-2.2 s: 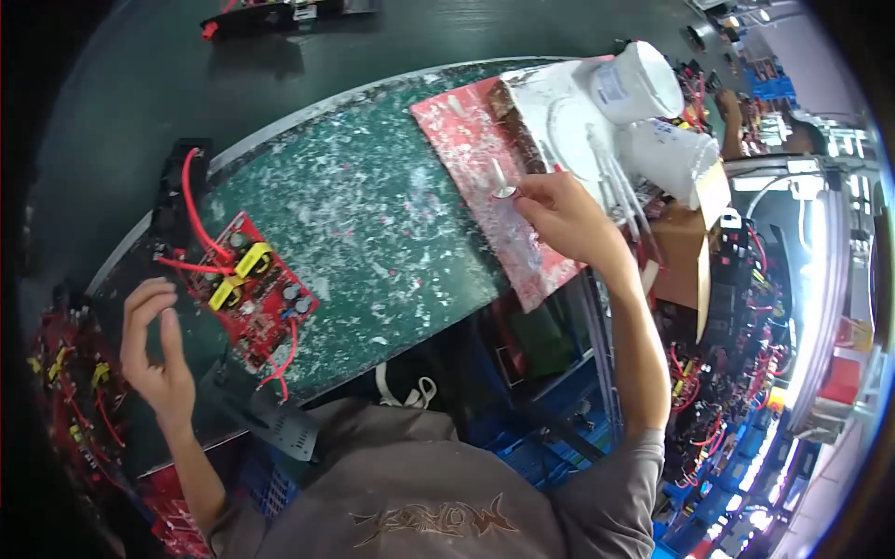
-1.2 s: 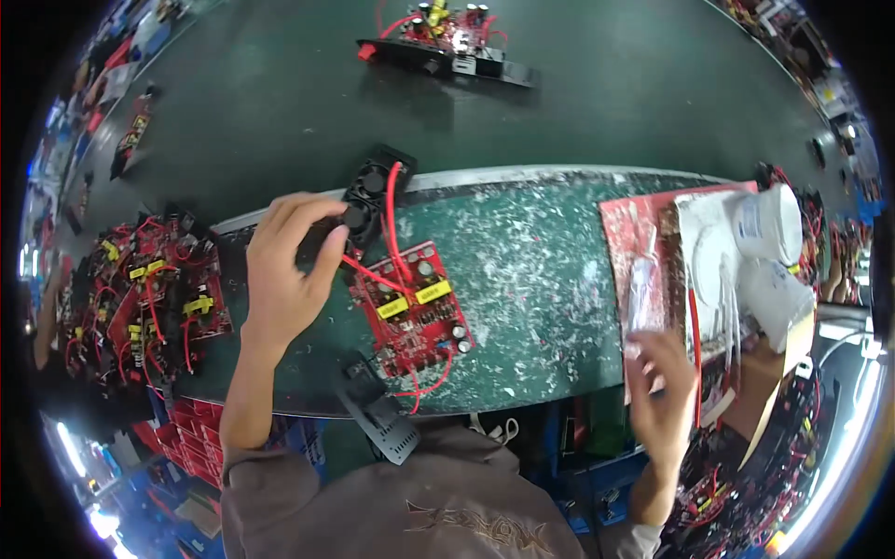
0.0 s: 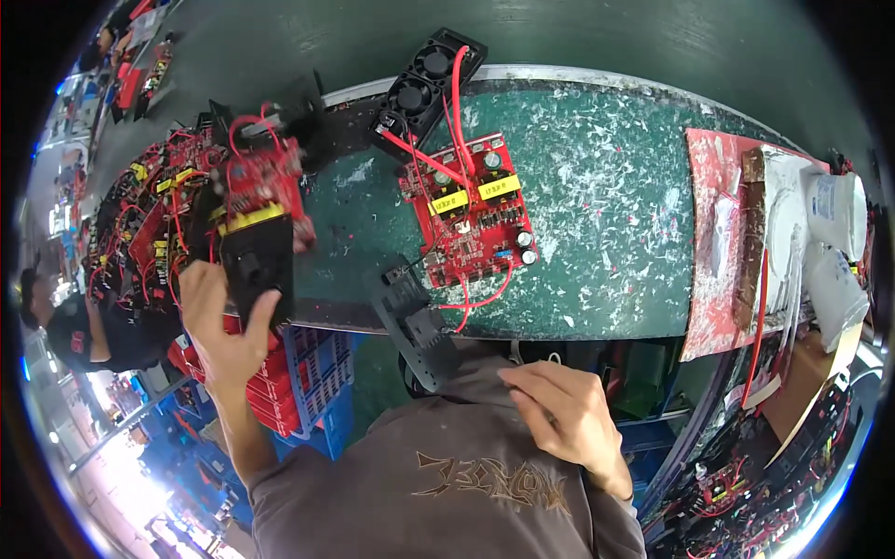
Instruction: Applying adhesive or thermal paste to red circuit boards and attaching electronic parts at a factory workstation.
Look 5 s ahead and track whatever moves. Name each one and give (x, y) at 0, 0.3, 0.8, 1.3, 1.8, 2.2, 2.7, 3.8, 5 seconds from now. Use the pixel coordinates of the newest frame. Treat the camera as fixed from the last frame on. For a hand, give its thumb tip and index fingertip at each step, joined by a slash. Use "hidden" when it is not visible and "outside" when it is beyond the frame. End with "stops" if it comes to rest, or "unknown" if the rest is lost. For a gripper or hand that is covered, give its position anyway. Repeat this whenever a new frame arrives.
red circuit board with black end panels: (471, 210) (471, 210) (487, 209) (481, 199) (501, 193) (612, 142) (540, 206) (539, 213) (528, 217)
red circuit board with black end panels: (262, 189) (280, 219) (283, 226) (283, 226) (283, 226) (283, 226) (283, 226) hidden hidden
red-handled paintbrush: (764, 296) (764, 296) (764, 296) (764, 296) (764, 296) (764, 296) (764, 296) (764, 296) (786, 351)
left hand: (269, 291)/(240, 275) (342, 324)/(311, 298) (485, 347)/(490, 321) (369, 90)/(453, 72) (376, 93)/(411, 65) (473, 177)/(458, 71) (495, 85)/(507, 51) (499, 260)/(541, 183) (496, 263)/(502, 192)
right hand: (525, 391)/(516, 371) (485, 397)/(482, 380) (581, 405)/(578, 406) (675, 440)/(671, 424) (668, 429)/(662, 415) (674, 432)/(672, 413) (664, 425)/(657, 409) (660, 406)/(656, 391) (797, 366)/(796, 346)

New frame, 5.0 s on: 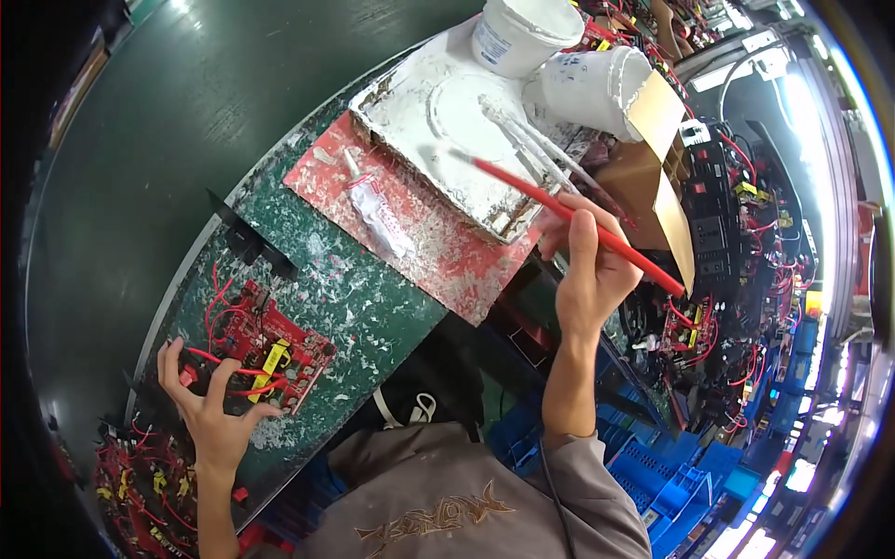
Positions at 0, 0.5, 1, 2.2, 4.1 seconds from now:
red-handled paintbrush: (562, 210) (571, 224) (580, 222) (594, 202) (435, 433)
left hand: (274, 403)/(227, 366) (278, 407)/(226, 365) (278, 404)/(230, 362) (269, 402)/(226, 365) (272, 397)/(239, 353)
right hand: (580, 212)/(564, 195) (581, 220)/(564, 208) (599, 220)/(588, 209) (588, 188)/(581, 178) (479, 467)/(473, 428)

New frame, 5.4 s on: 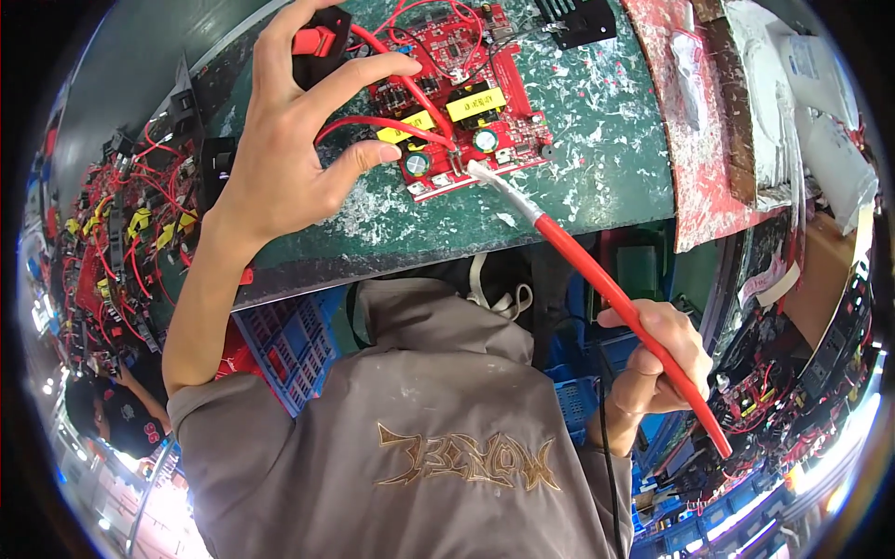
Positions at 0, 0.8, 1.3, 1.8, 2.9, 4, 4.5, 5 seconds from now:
red circuit board with black end panels: (454, 101) (460, 106) (453, 101) (418, 28) hidden hidden hidden hidden
red circuit board with black end panels: hidden hidden hidden hidden (135, 197) (284, 101) (337, 71) (352, 78)
red-handled paintbrush: (604, 286) (629, 280) (701, 289) (694, 270) (680, 196) (751, 261) (758, 280) (759, 257)
left hand: (422, 141)/(399, 68) (382, 117)/(348, 2) (331, 92)/(290, 26) outside (211, 234)/(176, 210) (509, 260)/(479, 209) (491, 286)/(501, 215) (478, 288)/(489, 246)
right hand: (637, 364)/(645, 313) (649, 343)/(655, 297) (722, 388)/(727, 321) (719, 343)/(715, 288) (742, 275)/(714, 230) (770, 364)/(767, 309) (769, 375)/(772, 319) (779, 357)/(776, 301)

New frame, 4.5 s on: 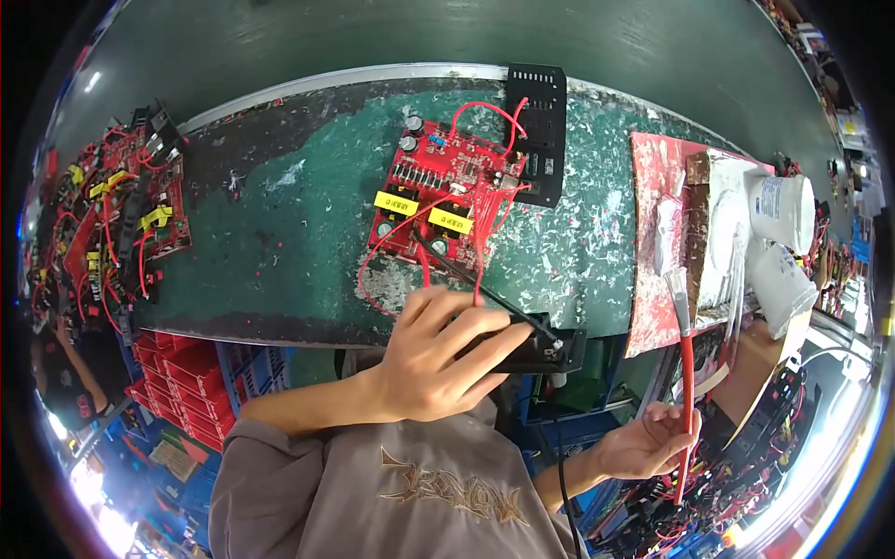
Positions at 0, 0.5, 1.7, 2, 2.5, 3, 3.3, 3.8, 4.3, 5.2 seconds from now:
red circuit board with black end panels: (441, 196) (438, 196) (504, 255) (516, 221) (508, 210) (502, 212) (508, 212) (505, 209) (481, 210) (450, 208)
red-handled paintbrush: (687, 380) (690, 364) (715, 368) (694, 386) (688, 386) (685, 383) (686, 386) (710, 402) (729, 402) (723, 357)
left hand: (494, 372)/(522, 330) (481, 372)/(504, 346) (500, 213)/(485, 166) (416, 244)/(431, 228) (459, 289)/(488, 220) (467, 273)/(479, 221) (474, 293)/(494, 232) (496, 250)/(518, 221) (447, 260)/(471, 212) (460, 262)/(451, 202)
right hand: (691, 445)/(696, 407) (700, 433)/(700, 394) (711, 444)/(714, 409) (688, 446)/(694, 416) (688, 451)/(692, 415) (688, 449)/(692, 417) (686, 453)/(692, 416) (695, 459)/(708, 428) (728, 424)/(736, 412) (725, 371)/(719, 355)

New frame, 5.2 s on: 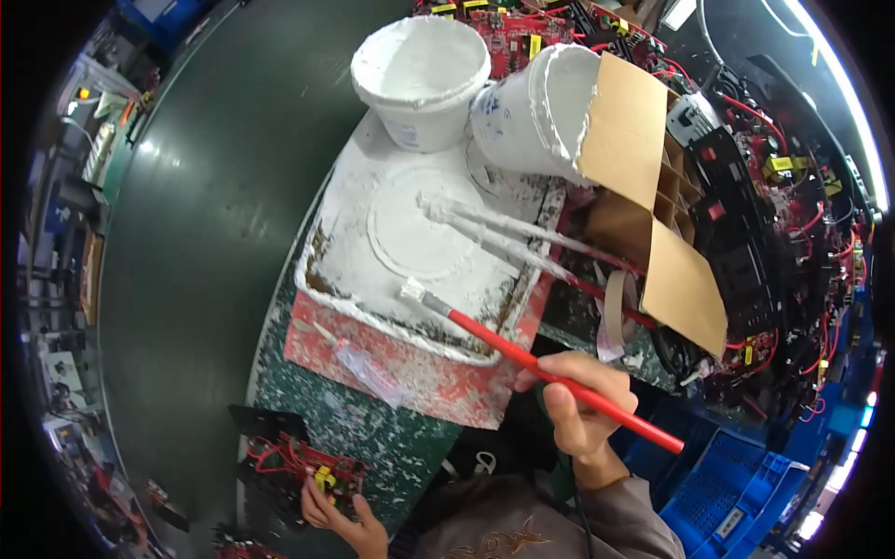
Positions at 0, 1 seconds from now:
red-handled paintbrush: (538, 366) (515, 356)
left hand: (349, 494)/(313, 481) (328, 481)/(320, 477)
right hand: (548, 387)/(539, 361) (523, 381)/(521, 352)

